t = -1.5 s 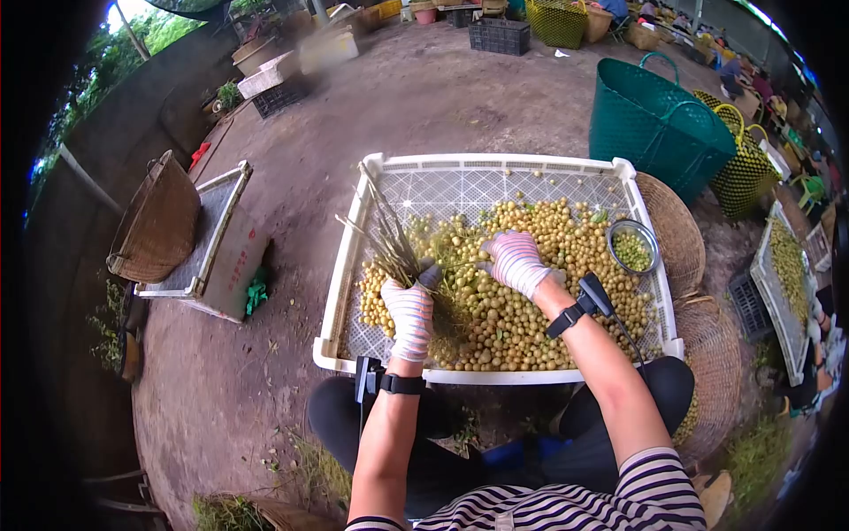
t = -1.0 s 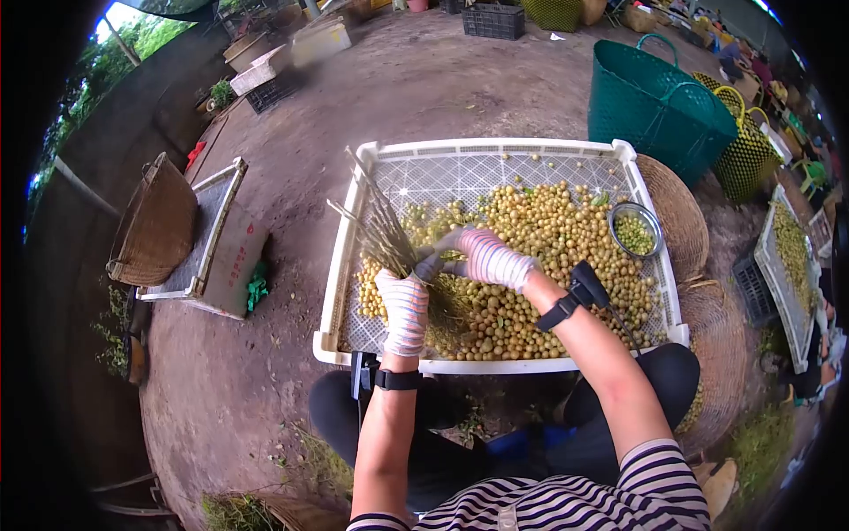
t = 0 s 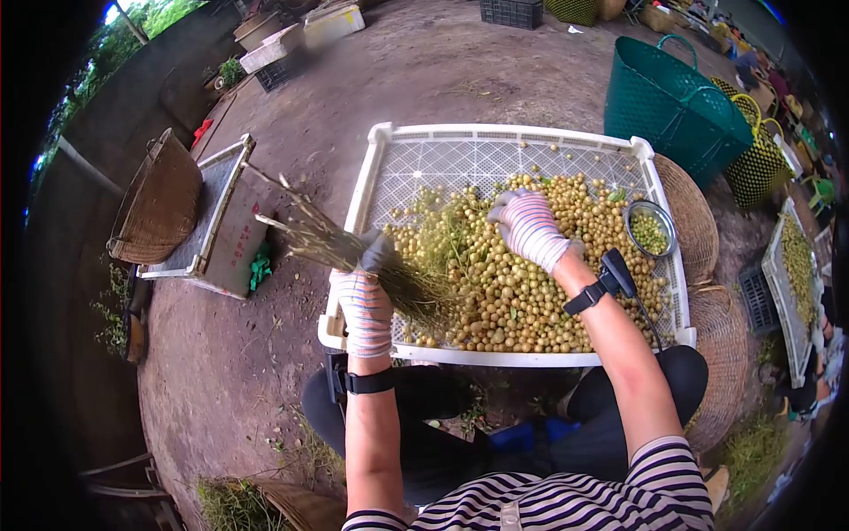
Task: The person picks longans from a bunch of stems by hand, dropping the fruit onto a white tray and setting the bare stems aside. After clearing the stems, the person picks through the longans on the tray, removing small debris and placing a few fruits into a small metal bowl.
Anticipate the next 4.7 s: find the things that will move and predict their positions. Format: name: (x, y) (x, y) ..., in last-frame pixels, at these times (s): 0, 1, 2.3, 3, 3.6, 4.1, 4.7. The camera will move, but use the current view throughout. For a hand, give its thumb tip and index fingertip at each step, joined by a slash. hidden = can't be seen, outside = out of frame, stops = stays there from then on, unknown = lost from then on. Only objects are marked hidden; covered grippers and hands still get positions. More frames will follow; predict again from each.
bundle of longan stems: (363, 258) (431, 238) (423, 252) (400, 249) (441, 251) (445, 249) (434, 253)
left hand: (383, 243)/(373, 235) (464, 242)/(457, 226) (449, 240)/(441, 233) (428, 238)/(417, 230) (467, 243)/(458, 234) (469, 242)/(457, 233) (456, 242)/(450, 237)
right hand: (502, 226)/(495, 221) (465, 245)/(460, 236) (494, 247)/(497, 234) (463, 256)/(467, 242) (482, 256)/(482, 250) (489, 259)/(494, 254) (521, 254)/(507, 228)

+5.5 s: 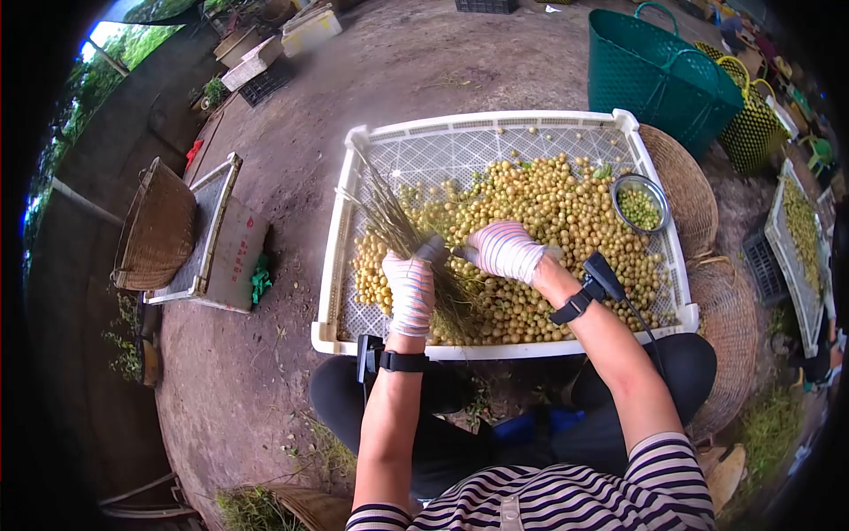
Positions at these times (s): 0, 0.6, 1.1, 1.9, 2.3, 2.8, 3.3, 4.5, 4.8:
bundle of longan stems: (413, 251) (401, 254) (400, 254) (404, 253) (400, 254) (396, 256) (397, 255) (357, 272) (321, 287)
left hand: (434, 239)/(431, 234) (423, 240)/(418, 235) (422, 240)/(417, 235) (426, 240)/(423, 236) (419, 242)/(416, 237) (416, 244)/(413, 239) (412, 243)/(412, 240) (365, 256)/(365, 249) (327, 282)/(332, 267)
right hand: (466, 255)/(480, 250) (481, 245)/(484, 237) (484, 241)/(485, 235) (487, 240)/(499, 232) (504, 234)/(500, 209) (478, 251)/(474, 245) (497, 235)/(512, 232) (471, 240)/(475, 240) (421, 243)/(404, 228)

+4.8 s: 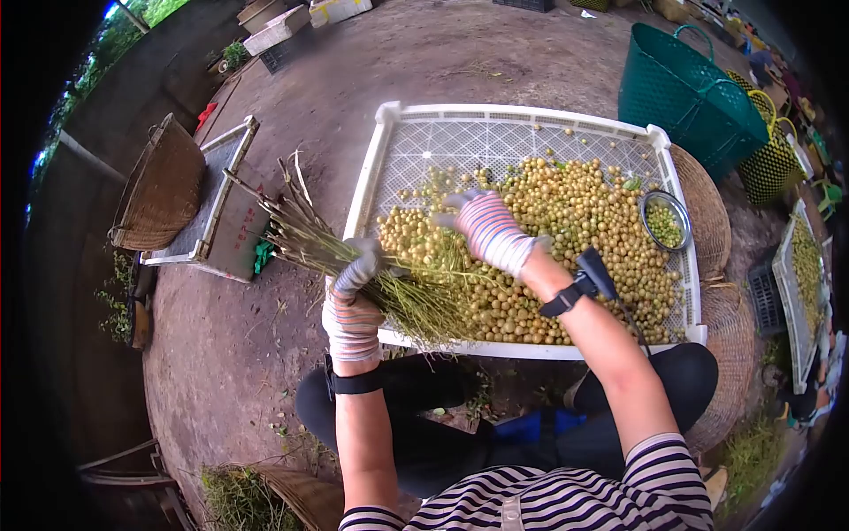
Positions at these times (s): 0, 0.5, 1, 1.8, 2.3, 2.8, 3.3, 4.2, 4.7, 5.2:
bundle of longan stems: (356, 267) (326, 263) (421, 231) (425, 238) (462, 232) (468, 227) (468, 230) (437, 233) (423, 237) (411, 238)
left hand: (365, 262)/(369, 245) (363, 260)/(355, 224) (458, 233)/(447, 217) (454, 231)/(442, 218) (491, 236)/(487, 228) (491, 233)/(488, 222) (494, 227)/(491, 222) (461, 223)/(445, 214) (444, 223)/(432, 215) (433, 226)/(419, 220)
right hand: (457, 230)/(441, 212) (457, 159)/(451, 153) (472, 251)/(461, 238) (490, 249)/(489, 234) (497, 241)/(498, 240) (522, 239)/(509, 211) (510, 237)/(512, 235) (532, 224)/(531, 209) (537, 234)/(516, 195) (517, 232)/(512, 225)

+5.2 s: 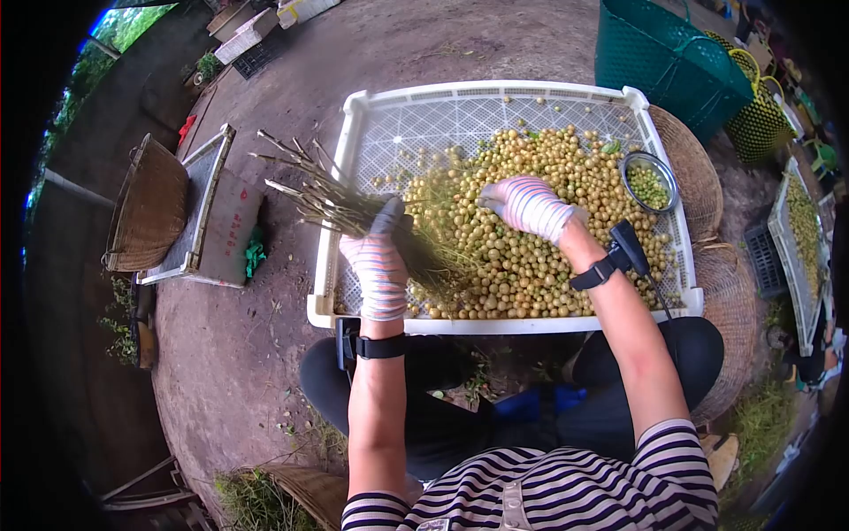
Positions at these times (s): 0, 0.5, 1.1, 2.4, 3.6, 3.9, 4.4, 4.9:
bundle of longan stems: (375, 223) (309, 246) (315, 246) (375, 230) (342, 238) (342, 237) (335, 246) (319, 248)
left hand: (396, 209)/(383, 204) (295, 220)/(304, 206) (342, 235)/(335, 218) (401, 216)/(395, 203) (359, 216)/(354, 209) (351, 214)/(349, 211) (340, 222)/(346, 217) (324, 226)/(330, 227)
right hand: (487, 206)/(483, 200) (491, 193)/(474, 177) (416, 186)/(415, 179) (444, 223)/(446, 214) (469, 197)/(463, 186) (473, 205)/(467, 197) (427, 238)/(419, 202) (452, 193)/(484, 195)

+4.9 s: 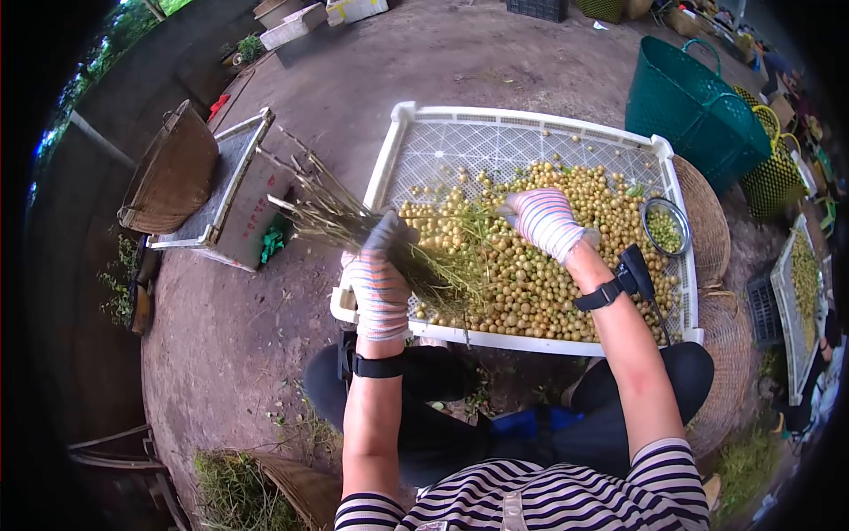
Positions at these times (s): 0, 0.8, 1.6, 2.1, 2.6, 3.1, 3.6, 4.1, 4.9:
bundle of longan stems: (374, 239) (202, 310) hidden hidden hidden hidden hidden hidden hidden
thin longan stem: hidden hidden (475, 173) (454, 201) (442, 212) (438, 205) (433, 203) (435, 202) (431, 211)
left hand: (384, 218)/(388, 221) (204, 286)/(203, 285) (271, 292)/(264, 277) (467, 221)/(464, 208) (452, 217)/(454, 207) (451, 205)/(451, 195) (447, 204)/(447, 194) (452, 202)/(452, 193) (463, 208)/(474, 215)
right hand: (497, 211)/(523, 218) (454, 278)/(444, 276) (463, 177)/(467, 163) (457, 215)/(456, 192) (457, 233)/(461, 226) (477, 235)/(467, 215) (492, 244)/(489, 230) (465, 233)/(464, 224) (489, 240)/(493, 233)

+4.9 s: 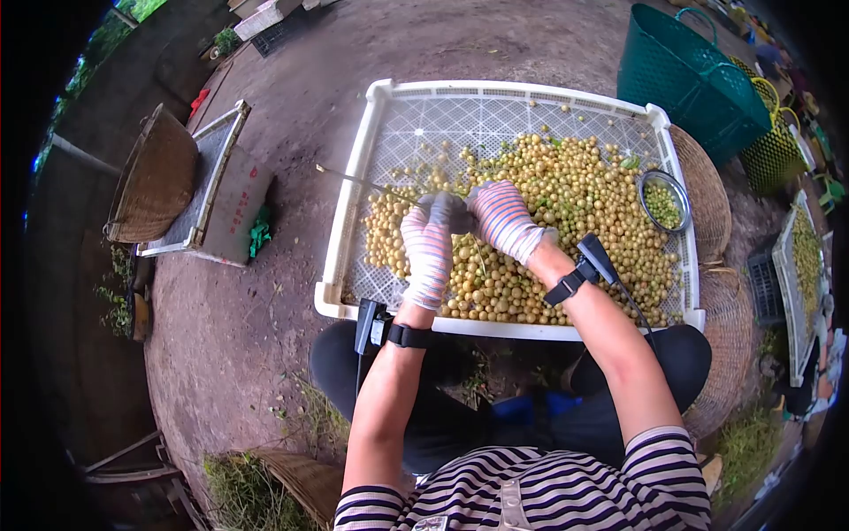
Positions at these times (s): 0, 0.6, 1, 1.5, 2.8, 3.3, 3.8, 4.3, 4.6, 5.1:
thin longan stem: (405, 199) (389, 200) (389, 199) (378, 197) (355, 204) (307, 213) (317, 197) (412, 184) (365, 187) (421, 196)
left hand: (439, 193)/(453, 200) (422, 191)/(433, 196) (424, 192)/(435, 198) (413, 187)/(425, 192) (382, 184)/(396, 184) (348, 196)/(358, 206) (359, 199)/(356, 190) (451, 198)/(452, 193) (415, 190)/(414, 185) (459, 203)/(464, 206)
right hand: (473, 223)/(477, 216) (466, 218)/(471, 208) (467, 222)/(469, 210) (473, 223)/(459, 178) (486, 189)/(493, 184) (474, 239)/(450, 229) (484, 183)/(480, 174) (453, 218)/(442, 195) (466, 214)/(460, 210) (476, 214)/(480, 211)

